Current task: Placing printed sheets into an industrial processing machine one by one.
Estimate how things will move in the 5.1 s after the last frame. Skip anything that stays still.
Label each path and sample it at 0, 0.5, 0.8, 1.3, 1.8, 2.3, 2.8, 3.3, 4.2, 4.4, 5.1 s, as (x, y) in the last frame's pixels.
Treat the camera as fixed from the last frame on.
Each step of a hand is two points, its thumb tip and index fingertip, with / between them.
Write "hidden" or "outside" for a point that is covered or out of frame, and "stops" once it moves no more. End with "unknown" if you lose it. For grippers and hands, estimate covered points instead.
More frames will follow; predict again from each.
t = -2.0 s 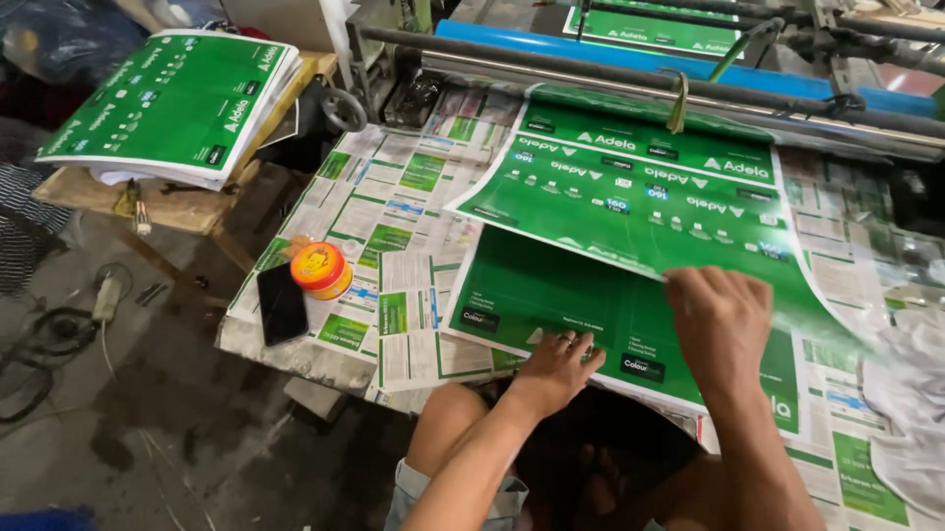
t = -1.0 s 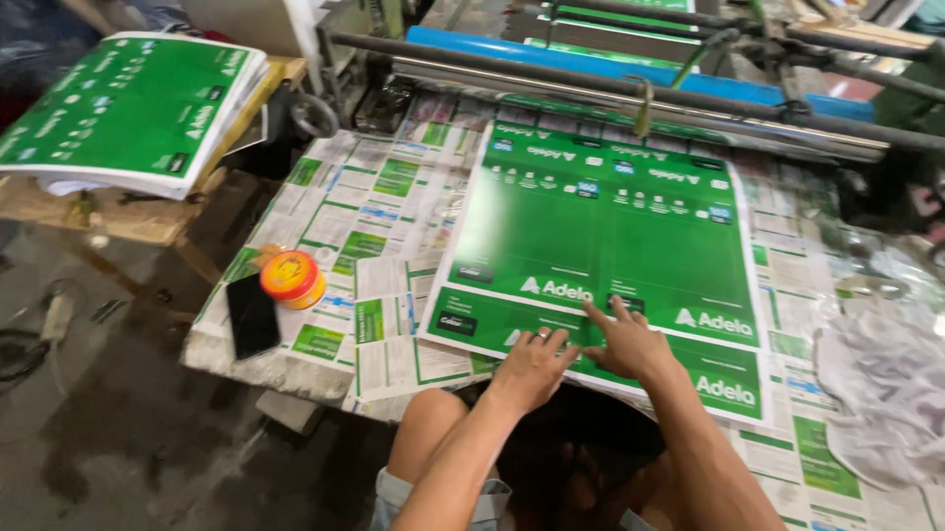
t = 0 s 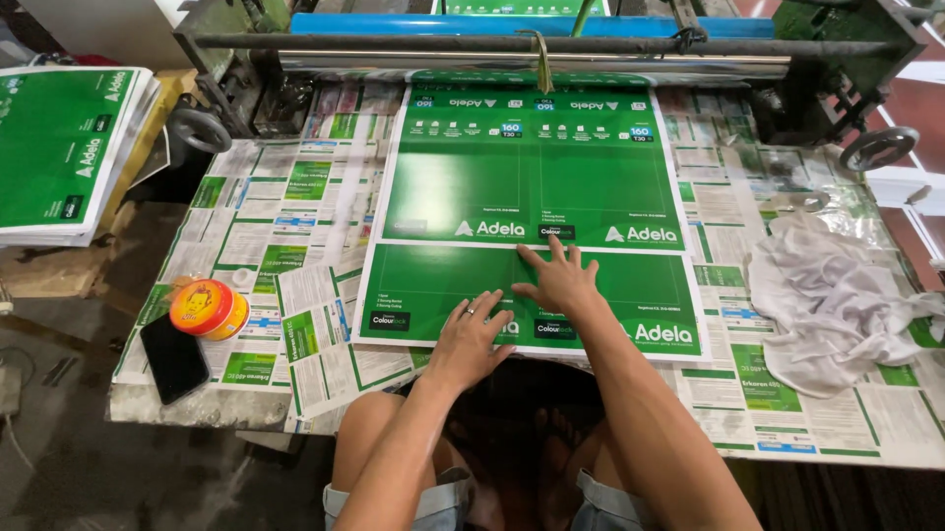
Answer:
green Adela printed sheet: (534, 159) (529, 149) (522, 140) outside stops
green Adela printed sheet: (517, 295) (517, 295) (517, 295) (517, 295) (516, 225) (537, 192) (535, 192) (531, 173) (520, 160) (515, 149) (522, 105)
left hand: (509, 349)/(509, 315) (512, 354)/(509, 314) (508, 355)/(506, 315) (509, 358)/(507, 319) (510, 334)/(520, 314) (514, 348)/(521, 330) (514, 347)/(519, 329) (516, 349)/(520, 326) stops
right hand: (513, 290)/(520, 245) (511, 276)/(522, 234) (507, 258)/(518, 220) (510, 293)/(520, 248) (551, 302)/(525, 293) (552, 300)/(537, 284) (540, 329)/(539, 274) (529, 314)/(537, 266) (516, 286)/(528, 245) (517, 270)/(527, 231) (527, 318)/(528, 268)

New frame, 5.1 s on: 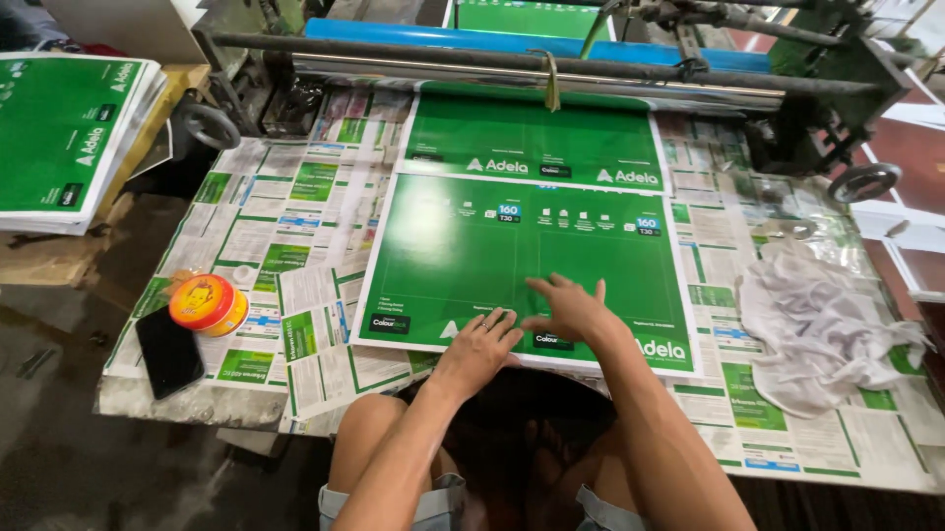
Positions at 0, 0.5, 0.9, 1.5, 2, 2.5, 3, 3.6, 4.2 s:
green Adela printed sheet: (524, 263) (551, 210) (541, 213) (539, 193) (537, 188) (537, 175) (536, 172) (529, 153) outside
left hand: (512, 359)/(516, 331) (521, 359)/(529, 329) (514, 362)/(517, 334) (513, 362)/(517, 332) (513, 362)/(516, 331) (512, 361)/(516, 329) (512, 360)/(516, 328) (518, 358)/(515, 327) (511, 379)/(516, 338)
right hand: (526, 328)/(529, 280) (578, 273)/(568, 246) (547, 334)/(539, 291) (530, 330)/(537, 278) (523, 311)/(535, 274) (521, 293)/(533, 261) (520, 288)/(531, 257) (520, 263)/(532, 229) (538, 360)/(546, 306)

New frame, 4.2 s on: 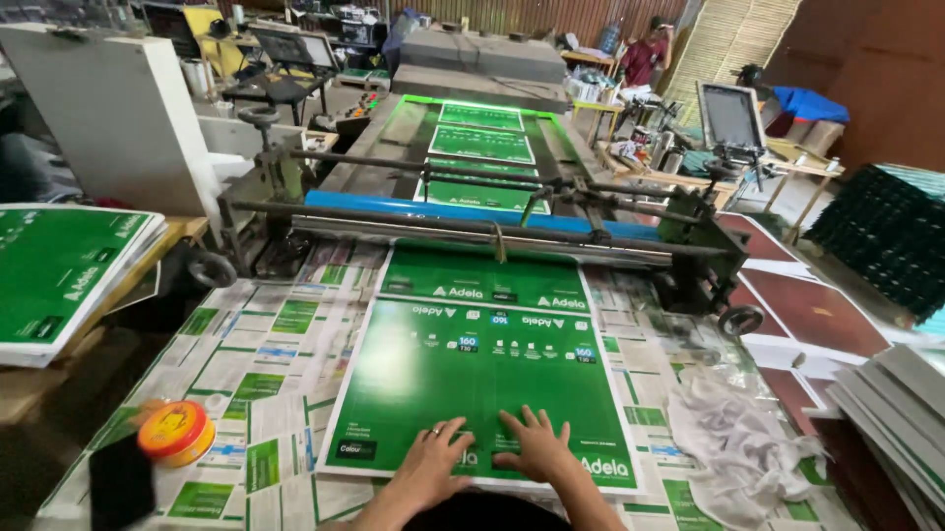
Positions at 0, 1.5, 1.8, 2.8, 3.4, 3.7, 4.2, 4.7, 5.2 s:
green Adela printed sheet: (480, 386) (491, 318) (486, 335) (485, 320) (481, 301) (480, 293) (472, 283) (487, 263) (487, 263)
green Adela printed sheet: hidden (484, 396) (484, 396) (484, 396) (484, 396) (484, 396) (484, 396) (484, 396) (496, 342)
left hand: (468, 486)/(472, 443) (474, 474)/(482, 449) (466, 473)/(471, 457) (461, 462)/(465, 436) (461, 462)/(465, 434) (460, 463)/(466, 435) (467, 478)/(464, 432) (463, 474)/(468, 436) (460, 447)/(464, 439)
right hand: (494, 466)/(500, 413) (518, 378)/(509, 363) (507, 416)/(494, 408) (478, 449)/(484, 400) (475, 410)/(485, 377) (473, 398)/(483, 366) (472, 378)/(480, 349) (482, 431)/(491, 384) (512, 466)/(492, 426)

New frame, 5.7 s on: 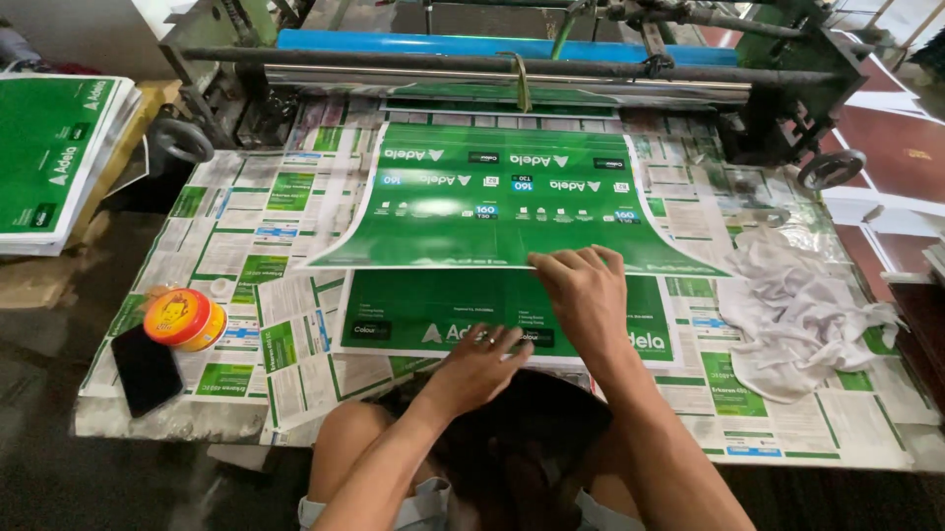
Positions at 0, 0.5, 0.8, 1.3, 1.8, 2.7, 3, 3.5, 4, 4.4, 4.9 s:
green Adela printed sheet: (509, 204) (497, 216) (492, 204) (481, 185) (478, 178) (468, 133) stops
green Adela printed sheet: (499, 313) (499, 313) (499, 313) (499, 313) (499, 313) (499, 313) (479, 257) (484, 214) (485, 203) (486, 195) (490, 185)
left hand: (512, 378)/(530, 356) (490, 369)/(505, 339) (488, 367)/(503, 336) (489, 365)/(503, 335) (487, 364)/(501, 335) (485, 365)/(494, 324) (487, 337)/(485, 322) (491, 357)/(497, 328) stops
right hand: (540, 273)/(531, 258) (517, 331)/(515, 292) (507, 341)/(516, 290) (497, 310)/(509, 271) (493, 295)/(506, 261) (497, 281)/(514, 242) (505, 368)/(494, 307) (534, 310)/(515, 280) (508, 346)/(501, 296) (504, 337)/(501, 283) (505, 327)/(502, 272)

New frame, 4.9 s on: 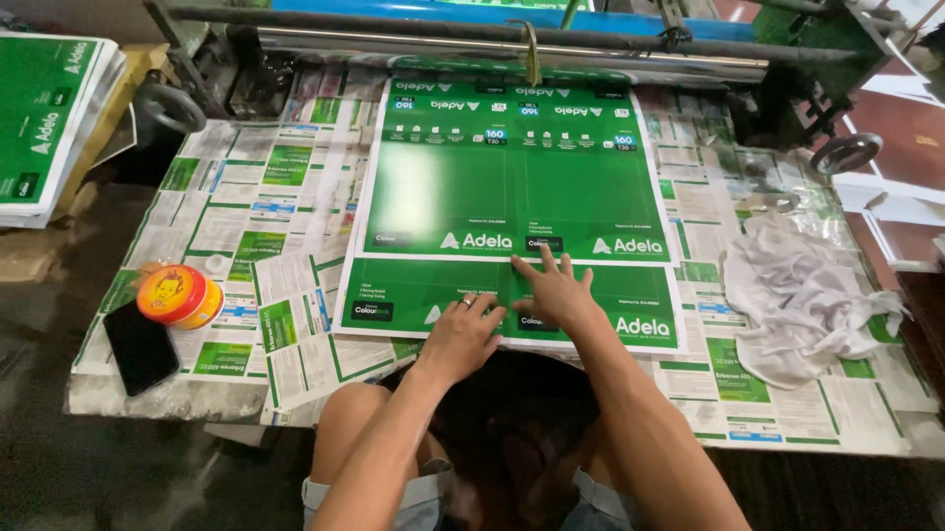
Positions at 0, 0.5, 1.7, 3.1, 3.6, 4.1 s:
green Adela printed sheet: (514, 165) (519, 160) (517, 117) hidden hidden hidden
green Adela printed sheet: (509, 301) (509, 301) (517, 250) (507, 186) (509, 161) (509, 150)
right hand: (515, 312)/(514, 255) (514, 302)/(514, 251) (505, 339)/(504, 282) (511, 314)/(516, 279) (513, 283)/(519, 250) (512, 268)/(518, 236)

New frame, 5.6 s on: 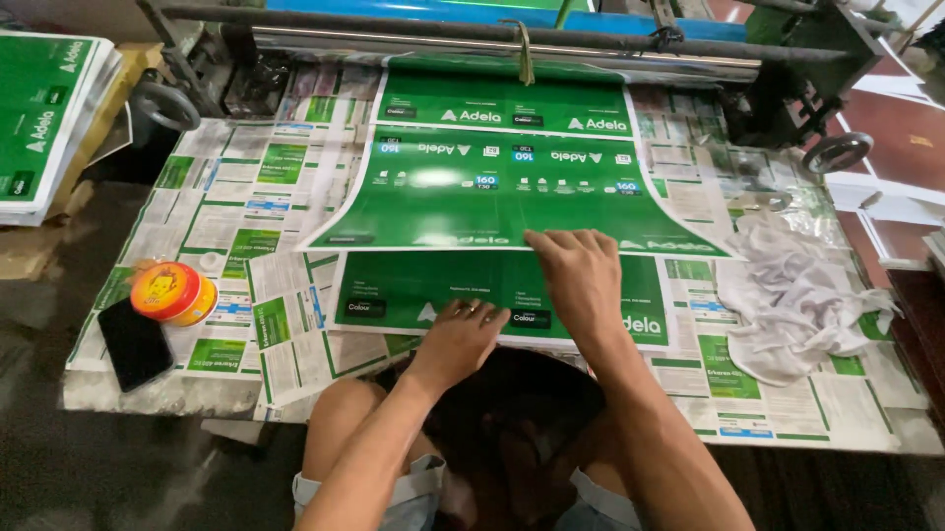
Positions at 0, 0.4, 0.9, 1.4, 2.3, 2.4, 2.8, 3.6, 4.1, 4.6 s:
green Adela printed sheet: (509, 192) (507, 197) (510, 172) (504, 156) (482, 133) (478, 130) (487, 101) stops
green Adela printed sheet: (499, 292) (499, 292) (499, 292) (499, 292) (499, 292) (499, 292) (499, 292) (490, 197) (509, 202) (508, 177)
left hand: (498, 332)/(506, 317) (485, 333)/(487, 320) (488, 334)/(490, 315) (489, 339)/(495, 304) (483, 344)/(487, 309) (482, 343)/(486, 309) (486, 341)/(491, 308) (493, 349)/(505, 322) (490, 338)/(498, 327) (493, 340)/(494, 296)
right hand: (540, 251)/(529, 236) (518, 306)/(517, 265) (516, 295)/(514, 258) (503, 288)/(512, 246) (497, 256)/(509, 225) (496, 250)/(507, 220) (498, 243)/(515, 210) (541, 253)/(534, 242) (518, 321)/(509, 284) (511, 295)/(515, 254)

